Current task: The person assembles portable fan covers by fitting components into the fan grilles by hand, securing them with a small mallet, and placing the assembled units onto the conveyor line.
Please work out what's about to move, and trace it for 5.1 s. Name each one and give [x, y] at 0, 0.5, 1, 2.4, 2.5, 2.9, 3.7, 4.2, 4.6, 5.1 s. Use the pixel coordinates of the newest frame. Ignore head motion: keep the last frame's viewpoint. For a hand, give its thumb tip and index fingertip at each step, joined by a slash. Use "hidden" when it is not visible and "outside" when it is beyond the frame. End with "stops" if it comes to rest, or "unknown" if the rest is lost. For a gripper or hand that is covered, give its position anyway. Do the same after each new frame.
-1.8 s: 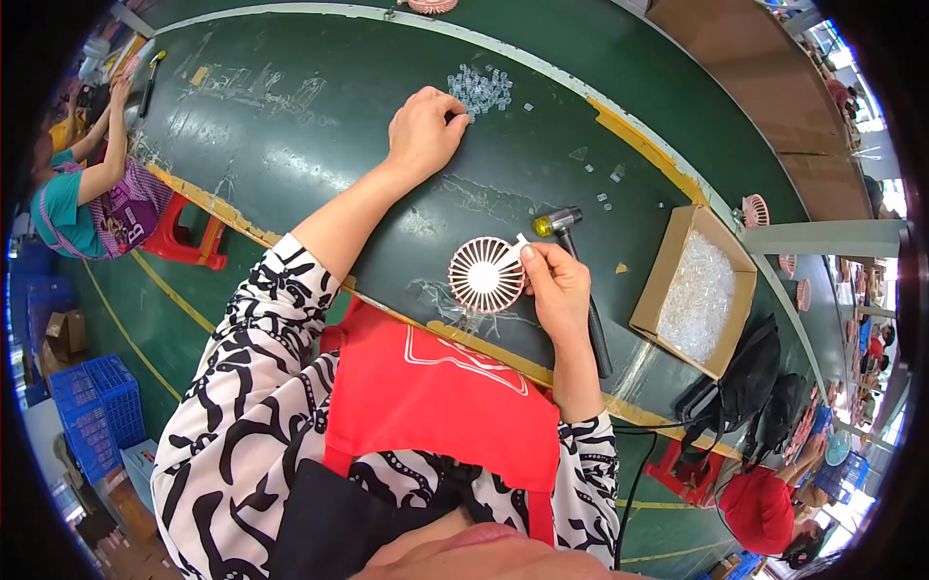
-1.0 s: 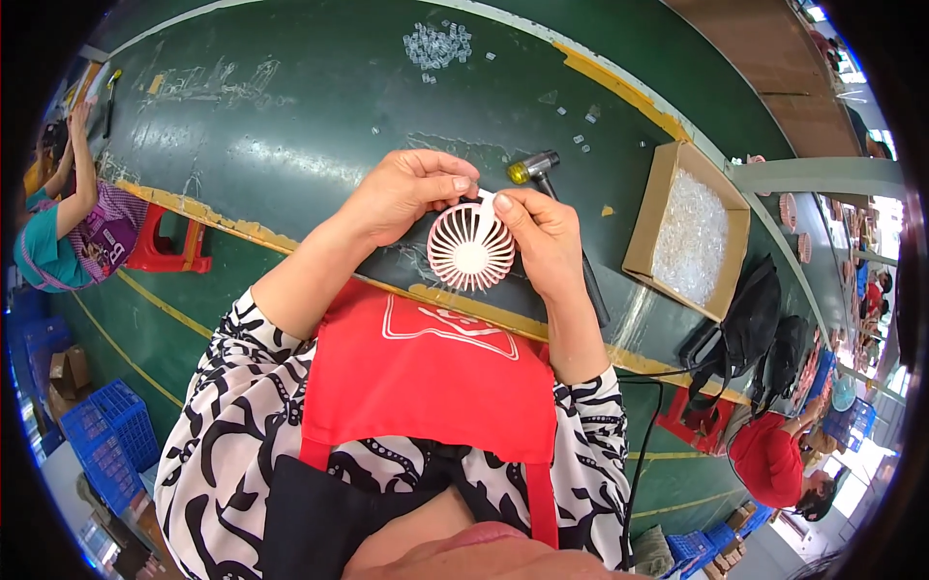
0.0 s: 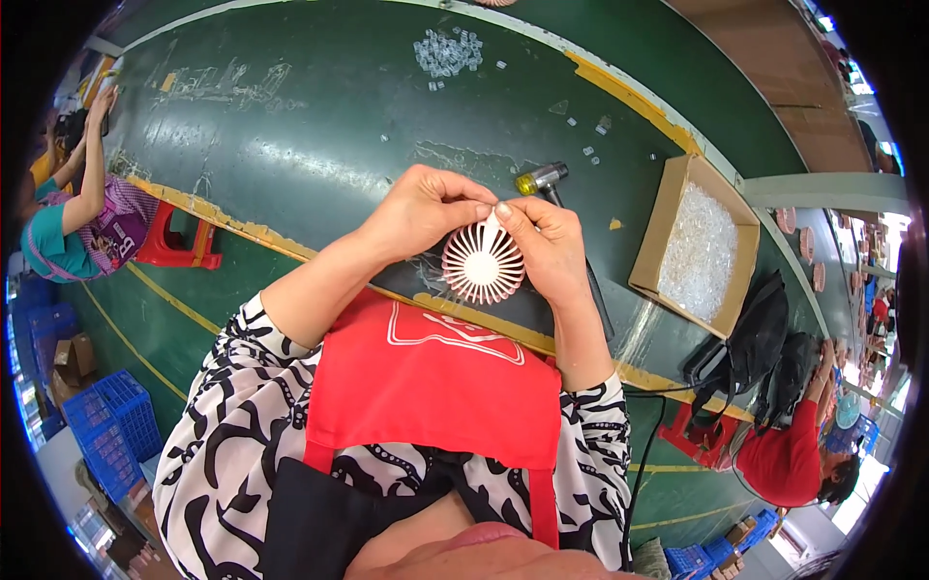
pink round fan grille: [483, 261] [527, 128] [766, 135] stops
left hand: [486, 209]/[495, 207] [513, 111]/[502, 114] [507, 65]/[515, 52] [418, 59]/[417, 49] [417, 63]/[413, 45] [423, 61]/[416, 54] [458, 65]/[457, 59] [471, 76]/[470, 61] [473, 76]/[476, 70] [461, 75]/[465, 67]
right hand: [497, 209]/[491, 217] [519, 191]/[505, 179] [490, 203]/[486, 190] [482, 197]/[476, 186] [479, 198]/[472, 187] [477, 193]/[469, 182] [547, 202]/[542, 197] [555, 210]/[558, 201] [552, 203]/[555, 196] [548, 195]/[553, 187]

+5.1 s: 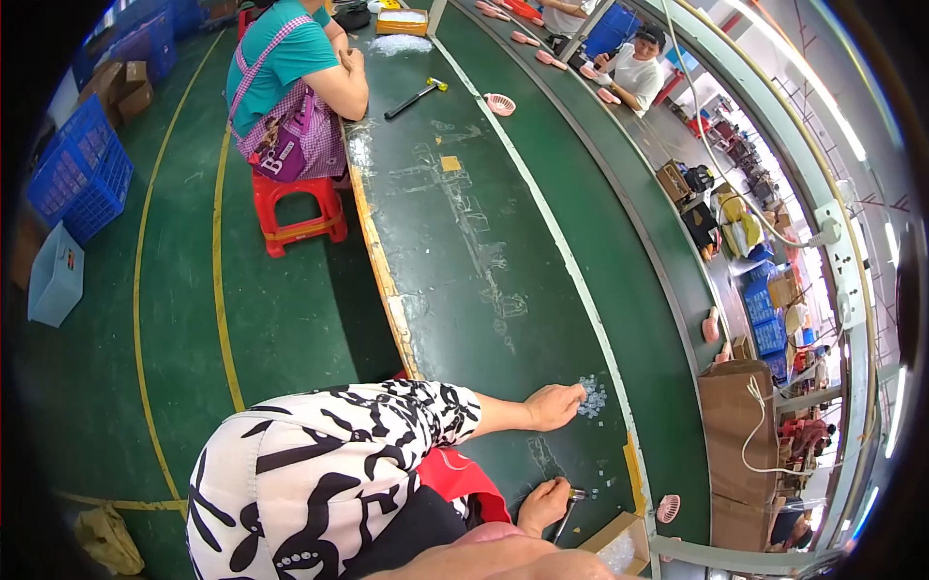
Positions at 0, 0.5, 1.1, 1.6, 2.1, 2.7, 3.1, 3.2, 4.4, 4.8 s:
left hand: [576, 402]/[581, 398] [571, 410]/[567, 409] [566, 407]/[563, 404] stops
right hand: [552, 483]/[557, 480] [547, 475]/[552, 471] outside outside outside outside outside outside outside outside

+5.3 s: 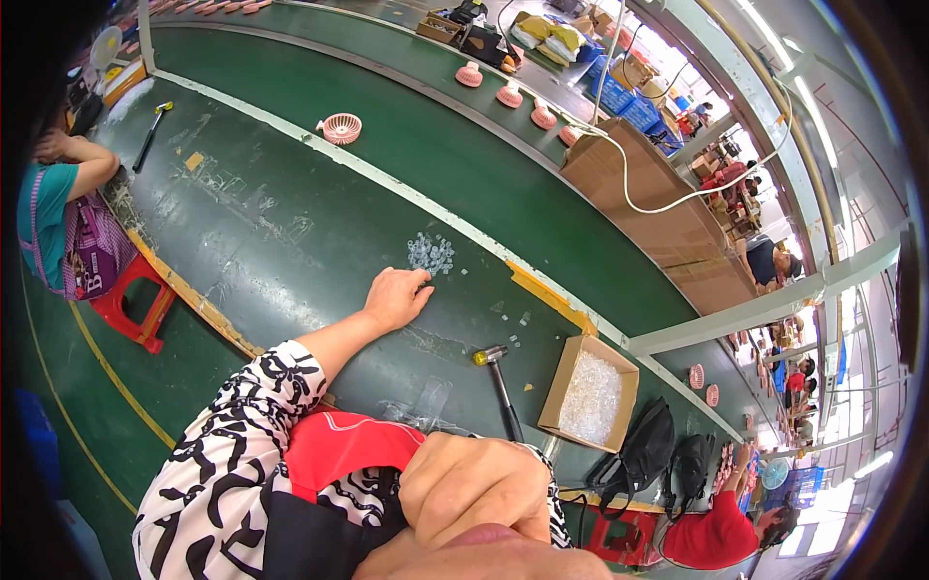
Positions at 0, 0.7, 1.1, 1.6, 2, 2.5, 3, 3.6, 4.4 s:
left hand: [431, 290]/[427, 282] [429, 291]/[428, 281] [427, 289]/[428, 282] [431, 284]/[426, 283] [427, 281]/[422, 281] [420, 288]/[413, 288] [415, 295]/[410, 296] [416, 305]/[414, 297] [409, 302]/[409, 301]
right hand: [530, 564]/[454, 551] [416, 385]/[408, 382] [462, 420]/[468, 407] [462, 426]/[468, 408] [460, 423]/[465, 406] [456, 420]/[462, 405] [450, 425]/[456, 407] stops

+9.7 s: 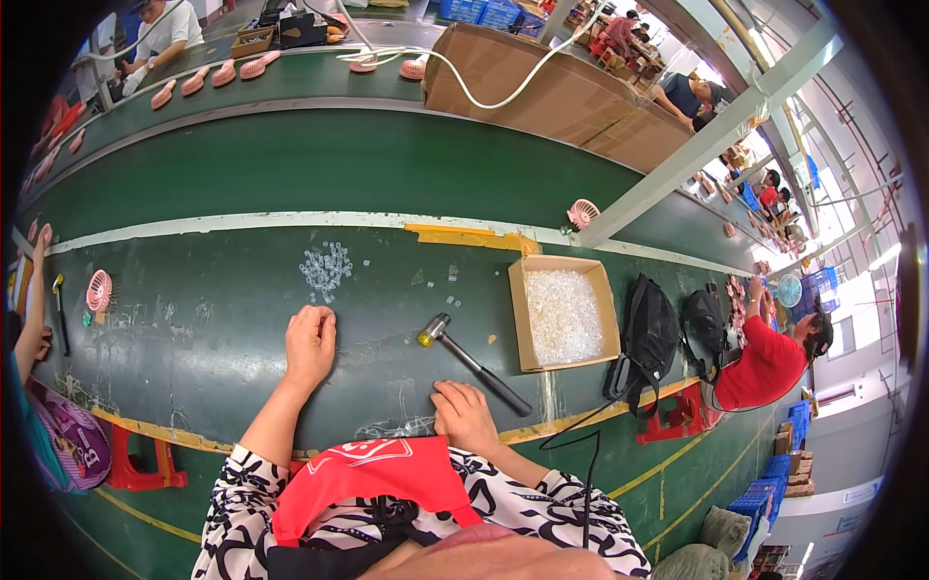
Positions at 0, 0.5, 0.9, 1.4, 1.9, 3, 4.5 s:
pink round fan grille: [99, 290] [99, 290] [99, 290] [99, 290] [102, 291] [340, 372] [341, 384]
left hand: [331, 318]/[329, 319] [342, 316]/[341, 309] [341, 313]/[336, 308] [210, 291]/[203, 279] [119, 319]/[106, 303] [326, 362]/[327, 345] [363, 391]/[359, 377]
right hand: [440, 414]/[434, 396] [452, 410]/[445, 392] [458, 405]/[449, 388] [462, 403]/[454, 387] [467, 405]/[460, 388] [445, 402]/[440, 387] [379, 393]/[377, 387]

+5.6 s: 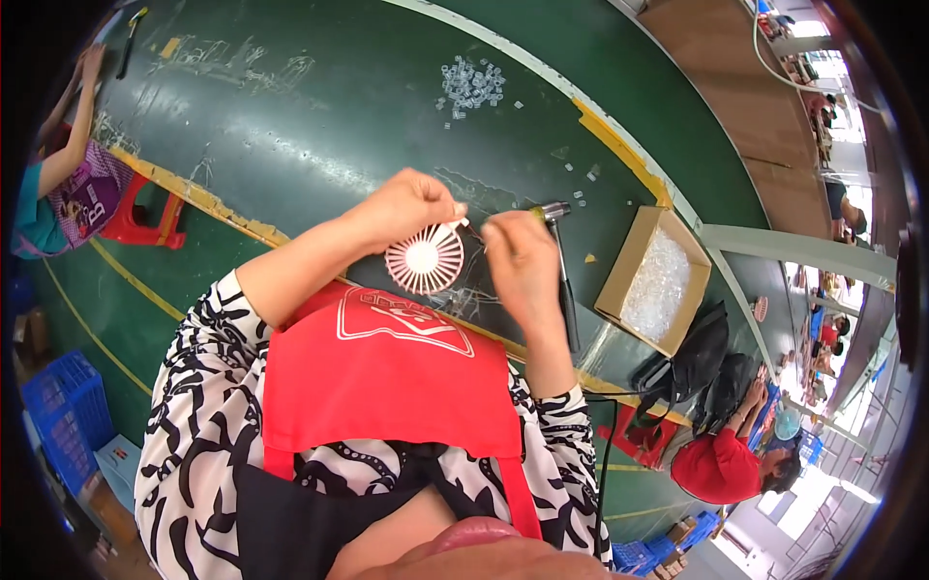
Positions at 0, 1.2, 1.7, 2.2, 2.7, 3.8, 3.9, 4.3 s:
pink round fan grille: [424, 255] [420, 205] [423, 218] [442, 240] [437, 242] [434, 266] [432, 263] [353, 180]
small mallet with yellow tip and black handle: [562, 268] [479, 245] [517, 243] [525, 252] stops
left hand: [464, 205]/[456, 221] [437, 234]/[416, 150] [439, 248]/[425, 162] [446, 219]/[446, 176] [442, 131]/[443, 126] [435, 222]/[442, 215] [439, 217]/[445, 213] [386, 145]/[377, 156]
right hand: [496, 231]/[501, 225] [479, 227]/[489, 215] [495, 215]/[498, 205] [471, 216]/[462, 216] [472, 213]/[466, 209] [452, 224]/[445, 224] [452, 221]/[445, 221] [458, 220]/[459, 214]

